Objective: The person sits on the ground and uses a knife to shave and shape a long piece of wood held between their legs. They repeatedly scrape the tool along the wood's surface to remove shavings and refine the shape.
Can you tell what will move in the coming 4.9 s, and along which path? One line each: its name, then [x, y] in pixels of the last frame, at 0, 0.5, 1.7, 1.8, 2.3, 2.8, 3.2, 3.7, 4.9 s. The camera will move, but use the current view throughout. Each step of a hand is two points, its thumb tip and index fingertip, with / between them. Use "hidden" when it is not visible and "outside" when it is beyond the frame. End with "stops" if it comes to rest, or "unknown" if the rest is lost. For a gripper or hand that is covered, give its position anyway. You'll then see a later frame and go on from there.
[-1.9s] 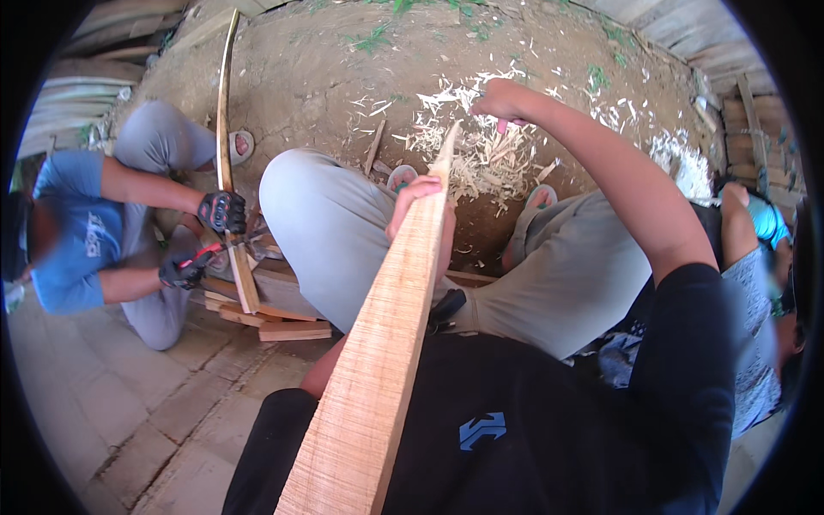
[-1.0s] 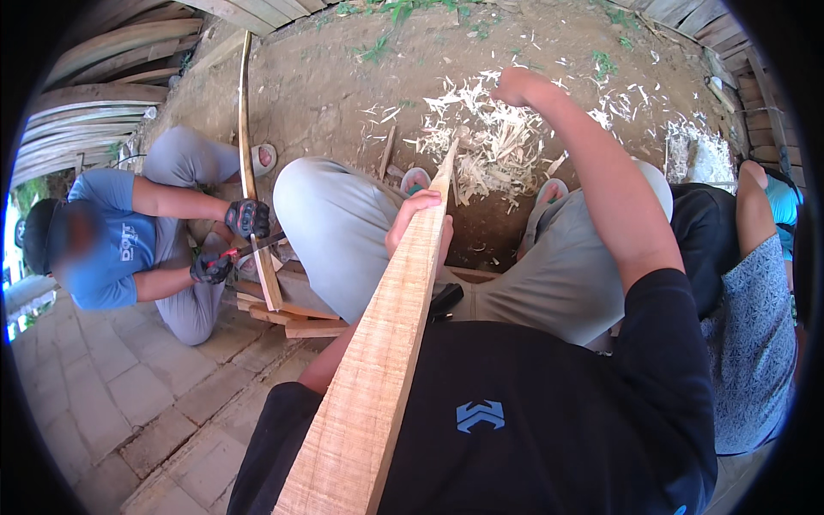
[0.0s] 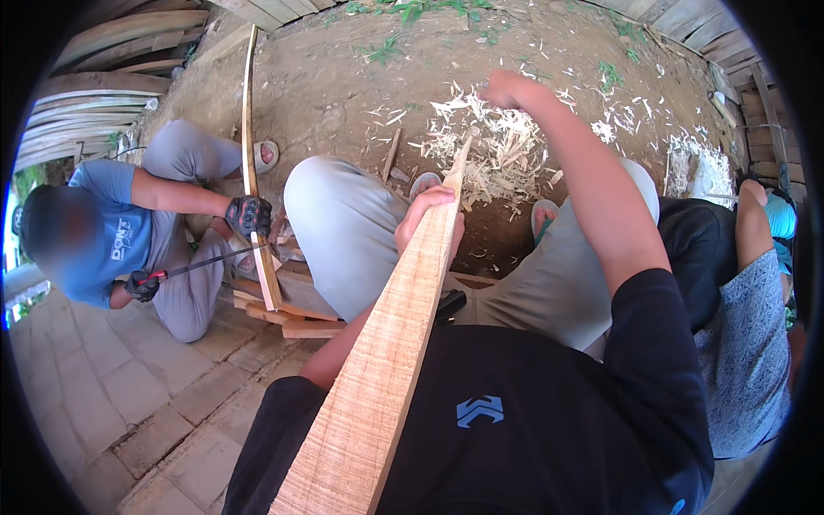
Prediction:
long tapered pale wooden stave: [391, 337] [399, 334] [452, 348] [451, 348] [449, 349] [448, 349] [450, 347] [423, 328] [388, 283]
left hand: [457, 214]/[450, 198] [462, 214]/[453, 197] [472, 216]/[458, 199] [472, 216]/[457, 198] [472, 216]/[457, 198] [471, 218]/[458, 199] [471, 217]/[459, 197] [470, 215]/[458, 197] [448, 223]/[431, 192]
right hand: [484, 93]/[492, 93] [487, 94]/[509, 96] [515, 104]/[533, 105] [513, 105]/[530, 103] [514, 106]/[532, 105] [513, 106]/[532, 106] [516, 103]/[535, 104] [511, 103]/[536, 106] [508, 122]/[518, 119]

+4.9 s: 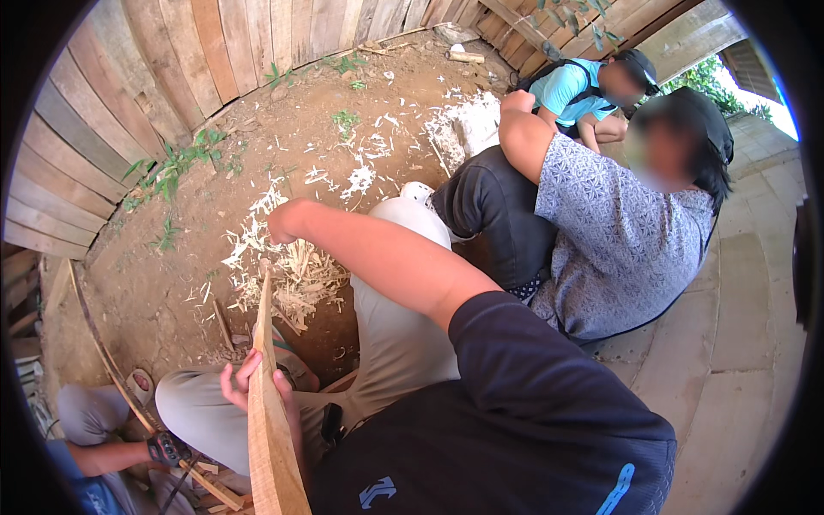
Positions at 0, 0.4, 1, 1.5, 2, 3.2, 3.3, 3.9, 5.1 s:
long tapered pale wooden stave: [272, 444] [278, 456] [309, 467] [314, 466] [317, 466] [294, 464] [292, 466] [286, 462] [285, 465]
small carving knife: hidden hidden [277, 312] [283, 308] [293, 271] [289, 295] [287, 295] [287, 302] [275, 290]
left hand: [276, 372]/[246, 361] [280, 367]/[264, 365] [283, 366]/[268, 366] [281, 370]/[266, 370] [284, 370]/[265, 369] [283, 376]/[263, 372] stops
right hand: [275, 246]/[283, 235] [280, 248]/[287, 238] [278, 307]/[316, 304] [288, 307]/[318, 305] [288, 269]/[311, 256] [291, 295]/[307, 308] [289, 294]/[303, 307] [288, 298]/[302, 311] [282, 290]/[292, 301]

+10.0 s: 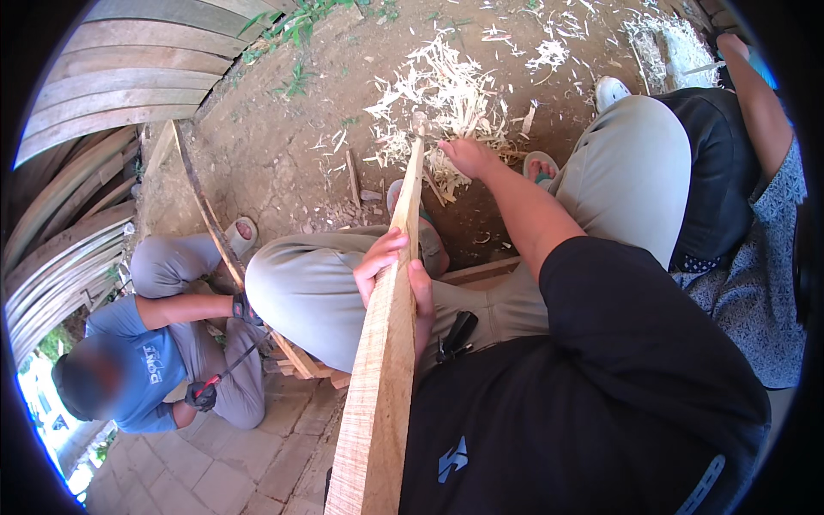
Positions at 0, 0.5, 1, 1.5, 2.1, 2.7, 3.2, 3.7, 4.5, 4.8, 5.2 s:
long tapered pale wooden stave: [384, 360] [383, 361] [383, 363] [402, 368] [440, 375] [435, 369] [428, 368] [415, 367] stops
small carving knife: [431, 140] [428, 141] [435, 140] [440, 142] [437, 94] [432, 148] [433, 152] [434, 152] [434, 149] [431, 144] [430, 156]
left hand: [414, 262]/[391, 255] [411, 264]/[390, 255] [411, 264]/[389, 256] [424, 258]/[400, 253] [433, 252]/[411, 247] [430, 255]/[407, 251] stops
right hand: [440, 142]/[453, 157] [440, 142]/[452, 154] [443, 141]/[457, 153] [446, 137]/[461, 146] [435, 93]/[463, 87] [436, 140]/[467, 139] [437, 147]/[458, 146] [441, 143]/[464, 144] [438, 147]/[460, 148] stops

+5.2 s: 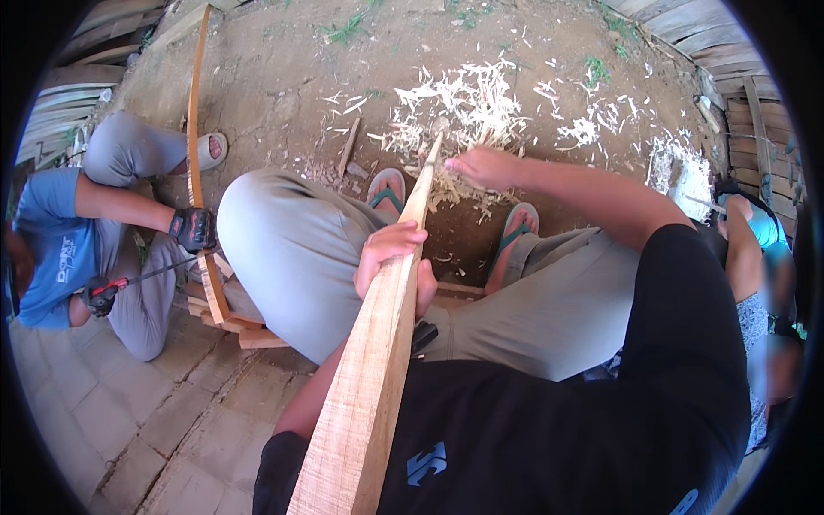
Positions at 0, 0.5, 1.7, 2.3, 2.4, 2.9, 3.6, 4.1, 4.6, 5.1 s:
small carving knife: [440, 162] [446, 157] [447, 156] [444, 156] [441, 156] [442, 158] [440, 155] [446, 155] [461, 146] [437, 160]

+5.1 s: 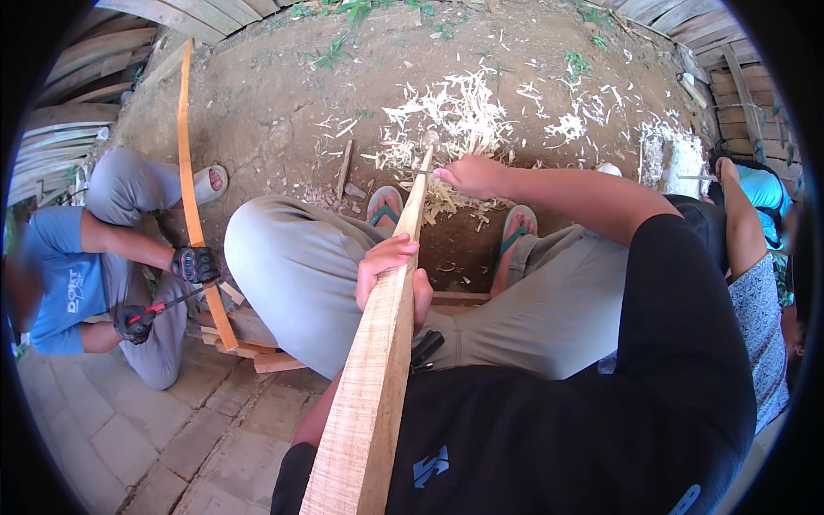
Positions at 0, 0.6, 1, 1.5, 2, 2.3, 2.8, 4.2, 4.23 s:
left hand: [422, 271]/[403, 259] [423, 271]/[404, 261] [423, 272]/[403, 261] [420, 270]/[402, 260] [417, 273]/[402, 260] [419, 271]/[401, 259] [415, 274]/[396, 260] [409, 387]/[321, 326] [407, 391]/[317, 331]
right hand: [440, 170]/[460, 182] [441, 167]/[462, 179] [447, 168]/[467, 184] [449, 174]/[464, 194] [446, 180]/[461, 201] [447, 180]/[460, 198] [445, 179]/[459, 200] [493, 138]/[501, 133] [493, 137]/[502, 134]

